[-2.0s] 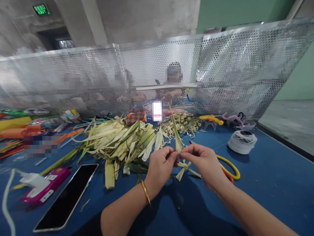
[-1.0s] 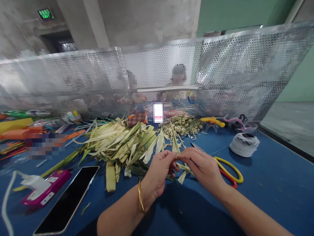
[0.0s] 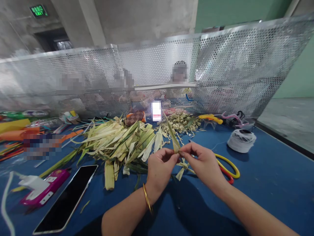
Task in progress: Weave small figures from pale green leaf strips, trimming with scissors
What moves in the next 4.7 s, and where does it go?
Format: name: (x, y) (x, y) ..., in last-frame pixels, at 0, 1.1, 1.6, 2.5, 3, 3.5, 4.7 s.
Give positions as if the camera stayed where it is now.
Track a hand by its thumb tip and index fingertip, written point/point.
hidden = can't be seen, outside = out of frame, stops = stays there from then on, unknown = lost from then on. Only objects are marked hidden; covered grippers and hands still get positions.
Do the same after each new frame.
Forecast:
left hand: (180, 154)/(178, 156) (178, 153)/(177, 157) (177, 152)/(176, 158) (176, 151)/(172, 153) (175, 153)/(173, 156) (176, 151)/(172, 154) (176, 151)/(175, 158)

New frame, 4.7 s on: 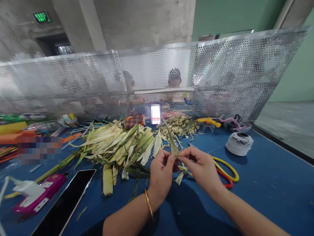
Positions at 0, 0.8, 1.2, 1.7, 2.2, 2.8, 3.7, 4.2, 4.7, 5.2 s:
pale green leaf strip: (173, 146) (172, 147) (172, 146) (174, 146) (173, 147) (180, 147) (173, 148) stops
right hand: (179, 156)/(179, 160) (180, 158)/(176, 161) (179, 157)/(178, 161) (180, 156)/(180, 160) (178, 157)/(177, 159) (176, 156)/(186, 162) (179, 157)/(178, 160) (179, 158)/(179, 162) (180, 157)/(174, 161) (180, 157)/(179, 160)

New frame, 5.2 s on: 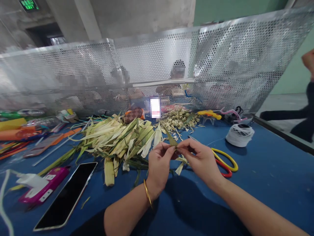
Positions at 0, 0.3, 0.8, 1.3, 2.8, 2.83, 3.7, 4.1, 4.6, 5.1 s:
pale green leaf strip: (172, 140) (175, 141) (171, 141) (174, 142) (175, 141) (175, 140) (181, 142) (181, 143) (173, 140) (170, 140)
red and yellow handled scissors: (218, 159) (218, 159) (218, 159) (218, 159) (218, 159) (218, 159) (218, 159) (218, 159) (210, 154) (204, 150)
left hand: (176, 147)/(175, 151) (176, 148)/(176, 152) (176, 147)/(174, 148) (173, 147)/(176, 146) (177, 146)/(179, 148) (177, 147)/(178, 148) (179, 147)/(179, 149) (178, 148)/(176, 150) (172, 143)/(170, 148) (167, 142)/(168, 145)
right hand: (179, 148)/(179, 151) (180, 147)/(181, 150) (179, 148)/(176, 152) (179, 148)/(181, 149) (181, 147)/(182, 150) (181, 147)/(182, 150) (180, 147)/(183, 152) (177, 148)/(182, 154) (213, 155)/(209, 151) (210, 158)/(201, 142)

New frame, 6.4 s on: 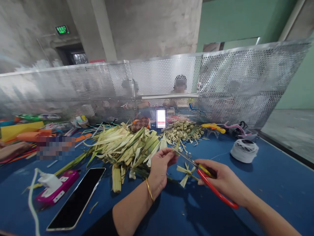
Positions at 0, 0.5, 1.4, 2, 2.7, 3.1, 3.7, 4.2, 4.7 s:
pale green leaf strip: (175, 150) (175, 152) (174, 150) (173, 151) (175, 152) (175, 152) (178, 155) (184, 160) (195, 170)
red and yellow handled scissors: (204, 172) (204, 173) (208, 173) (198, 173) (203, 177) (201, 179) (201, 179) (209, 167) (205, 169)
left hand: (177, 151)/(172, 152) (177, 152)/(173, 152) (173, 149)/(172, 147) (170, 151)/(169, 150) (174, 153)/(173, 152) (174, 152)/(172, 151) (176, 156)/(176, 154) (186, 160)/(182, 160) (192, 171)/(193, 167)
right hand: (197, 181)/(192, 164) (195, 180)/(190, 166) (197, 174)/(193, 160) (192, 176)/(189, 162) (192, 180)/(188, 168) (190, 179)/(186, 172) (189, 180)/(187, 170) (195, 168)/(196, 159) (191, 176)/(193, 163)

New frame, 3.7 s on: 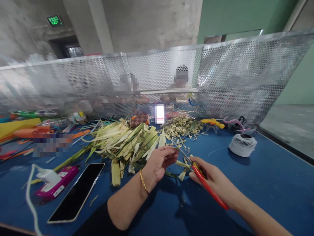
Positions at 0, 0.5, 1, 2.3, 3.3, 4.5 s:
pale green leaf strip: (176, 149) (182, 154) (193, 163) (176, 150) (177, 149) (172, 142)
red and yellow handled scissors: (199, 172) (207, 161) (207, 161) (210, 167) (212, 167) (217, 165)
left hand: (175, 151)/(175, 149) (184, 155)/(180, 154) (190, 165)/(191, 161) (182, 152)/(183, 153) (182, 150)/(181, 155) (177, 144)/(174, 147)
right hand: (187, 173)/(185, 164) (193, 161)/(194, 154) (189, 169)/(191, 157) (197, 172)/(193, 158) (195, 173)/(192, 162) (213, 168)/(213, 165)

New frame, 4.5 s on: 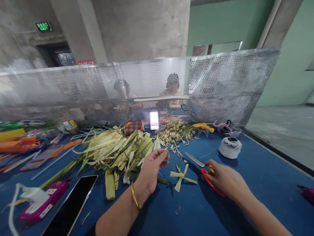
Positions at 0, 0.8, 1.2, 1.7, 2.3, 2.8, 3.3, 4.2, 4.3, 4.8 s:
pale green leaf strip: (166, 150) (180, 148) (179, 151) (176, 155) (170, 149) (168, 147) (169, 147) (168, 148) (168, 147) (184, 158)
red and yellow handled scissors: (206, 171) (207, 177) (207, 177) (207, 177) (207, 177) (205, 177) (224, 180) (206, 168) (213, 170) (239, 182)
spool of white thread: (230, 147) (230, 147) (216, 144) (208, 141) (210, 144) stops
left hand: (170, 152)/(168, 155) (182, 148)/(181, 153) (182, 150)/(181, 153) (178, 155)/(178, 157) (170, 149)/(170, 150) (168, 147)/(167, 147) (167, 148)/(168, 148) (168, 148)/(169, 149) (169, 147)/(169, 149) (189, 159)/(185, 163)
right hand: (206, 172)/(205, 170) (206, 149)/(204, 152) (187, 158)/(185, 161) (192, 153)/(191, 153) (215, 144)/(212, 131) (224, 195)/(206, 171) (215, 184)/(211, 178) (199, 168)/(205, 170) (210, 172)/(213, 171) (187, 159)/(181, 154)

